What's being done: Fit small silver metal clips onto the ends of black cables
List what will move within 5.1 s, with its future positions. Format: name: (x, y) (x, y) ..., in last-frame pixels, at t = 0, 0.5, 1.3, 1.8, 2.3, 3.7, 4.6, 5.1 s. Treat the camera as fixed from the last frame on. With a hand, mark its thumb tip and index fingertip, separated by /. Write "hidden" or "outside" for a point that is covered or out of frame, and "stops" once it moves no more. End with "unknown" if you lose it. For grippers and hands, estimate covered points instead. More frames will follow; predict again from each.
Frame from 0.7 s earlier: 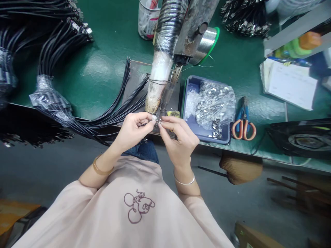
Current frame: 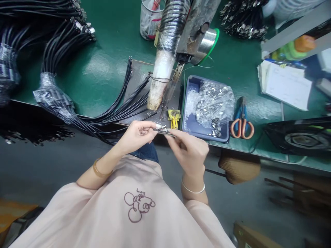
black cable: (148, 130) (152, 144) (141, 137) (144, 137) (149, 135) (150, 136) (148, 124) (148, 122)
thin piece of solder wire: (184, 107) (194, 108) (196, 84) (193, 95) (180, 109) (179, 109) (172, 102) (175, 100)
small silver metal clip: (163, 129) (167, 147) (153, 137) (156, 137) (162, 132) (165, 133) (160, 120) (160, 119)
left hand: (160, 136)/(160, 135) (165, 149)/(164, 149) (156, 138)/(149, 140) (160, 138)/(152, 141) (159, 135)/(155, 138) (160, 135)/(162, 135) (157, 122)/(159, 125) (157, 119)/(159, 124)
right hand: (167, 135)/(166, 132) (193, 128)/(190, 131) (190, 120)/(192, 123) (193, 123)/(195, 124) (166, 134)/(165, 136) (171, 129)/(172, 134) (163, 126)/(161, 130) (163, 123)/(162, 128)

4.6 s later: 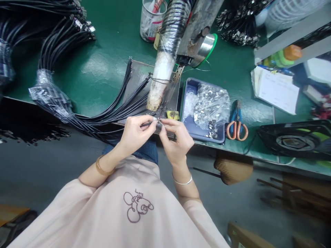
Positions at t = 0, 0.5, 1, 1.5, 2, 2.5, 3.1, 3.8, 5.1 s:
black cable: (147, 124) (147, 123) (147, 122) (147, 125) (146, 129) (150, 144) (141, 118) (138, 129) (145, 130)
thin piece of solder wire: (171, 103) (174, 101) (176, 99) (175, 101) (173, 105) (214, 130) (201, 90) (198, 90) (163, 116)
small silver metal clip: (159, 121) (159, 120) (159, 119) (159, 123) (158, 130) (161, 147) hidden hidden hidden
small silver metal clip: hidden hidden hidden hidden hidden hidden hidden (206, 126) (160, 128)
left hand: (156, 123)/(158, 126) (156, 120)/(158, 125) (156, 120)/(157, 125) (156, 122)/(156, 127) (159, 134)/(154, 135) (160, 147)/(156, 152) (143, 117)/(144, 118) (156, 130)/(148, 132) (157, 132)/(156, 133)
right hand: (162, 126)/(160, 131) (163, 124)/(161, 128) (162, 123)/(161, 128) (161, 125)/(160, 130) (161, 129)/(161, 133) (222, 145)/(212, 142) (209, 125)/(211, 130) (205, 124)/(208, 129) (161, 130)/(159, 132)

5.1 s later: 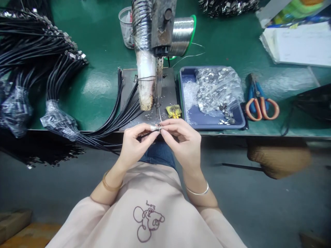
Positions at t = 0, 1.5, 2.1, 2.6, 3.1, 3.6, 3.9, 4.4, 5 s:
black cable: (145, 133) (145, 128) (146, 122) (145, 121) (147, 122) (146, 122) (146, 124) (146, 124) (149, 132)
thin piece of solder wire: (160, 114) (168, 107) hidden hidden hidden hidden hidden hidden hidden
small silver metal clip: (160, 127) (160, 126) (158, 118) (157, 117) (158, 118) (158, 118) (157, 119) (157, 119) (169, 127)
left hand: (158, 132)/(158, 134) (163, 129)/(156, 132) (157, 121)/(156, 123) (157, 120)/(156, 123) (157, 122)/(154, 123) (156, 121)/(155, 122) (157, 122)/(156, 124) (155, 122)/(156, 124) (158, 130)/(157, 134)
right hand: (162, 129)/(159, 131) (163, 127)/(162, 131) (162, 121)/(161, 125) (162, 122)/(162, 127) (162, 121)/(159, 125) (162, 122)/(160, 126) (161, 122)/(159, 125) (161, 125)/(160, 130) (168, 129)/(168, 129)

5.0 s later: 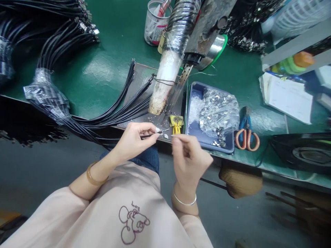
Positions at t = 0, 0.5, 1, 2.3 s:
black cable: (149, 136) (146, 155) (145, 134) (148, 132)
thin piece of solder wire: hidden (198, 102) (194, 111) hidden
small silver metal clip: (172, 136) (200, 129) (199, 131) (170, 143)
left hand: (159, 136)/(157, 140) (159, 169)/(154, 168) (161, 139)/(153, 141) (165, 137)/(157, 140)
right hand: (170, 137)/(170, 137) (195, 131)/(194, 137) (199, 130)/(201, 134) (182, 138)/(183, 137)

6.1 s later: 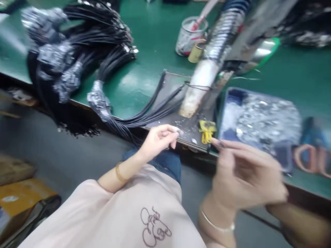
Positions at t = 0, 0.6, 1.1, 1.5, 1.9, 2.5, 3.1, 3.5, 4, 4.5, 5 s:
black cable: (168, 132) (178, 139) (180, 142) (177, 136) (176, 138) (177, 133) (181, 129) stops
thin piece of solder wire: hidden (205, 125) (211, 122) (198, 128) hidden hidden hidden hidden hidden hidden hidden
small silver metal clip: (215, 143) (194, 138) (194, 143) (192, 138) (191, 140) (192, 134) (195, 128) stops
left hand: (187, 134)/(178, 134) (197, 144)/(189, 144) (191, 144)/(190, 150) (194, 142)/(188, 142) (191, 143)/(185, 144) (194, 137)/(189, 139) (193, 131)/(191, 133) (195, 128)/(193, 130) (192, 129)/(192, 131) stops
right hand: (224, 151)/(230, 156) (195, 140)/(191, 141) (196, 145)/(195, 150) (199, 140)/(196, 141) (196, 144)/(198, 144) (195, 141)/(195, 143) (197, 135)/(196, 139) (199, 133)/(196, 136) (197, 134)/(194, 138) (198, 132)/(195, 134) (197, 130)/(196, 134)

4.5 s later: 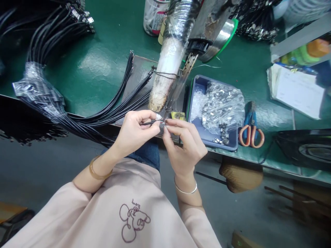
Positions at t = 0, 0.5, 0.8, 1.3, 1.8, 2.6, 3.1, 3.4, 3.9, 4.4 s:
black cable: (149, 123) (149, 124) (149, 123) (149, 126) (145, 127) (144, 125) (147, 137) (147, 140) (138, 140) (146, 143)
small silver metal clip: (163, 122) (163, 122) (163, 122) (163, 123) (162, 126) (163, 123) (158, 136) (159, 140) (152, 136) (161, 147)
left hand: (161, 125)/(161, 127) (160, 125)/(159, 127) (160, 125)/(160, 126) (162, 127)/(160, 128) (158, 129)/(156, 130) (155, 127)/(154, 128) (155, 136)/(155, 143) (157, 142)/(154, 147) (148, 143)/(152, 140) (164, 149)/(157, 151)
right hand: (166, 127)/(163, 131) (165, 126)/(164, 131) (165, 128)/(165, 135) (166, 128)/(164, 133) (168, 132)/(166, 136) (166, 130)/(165, 136) (174, 139)/(170, 135) (161, 142)/(158, 141) (202, 120)/(201, 122) (196, 124)/(198, 126)

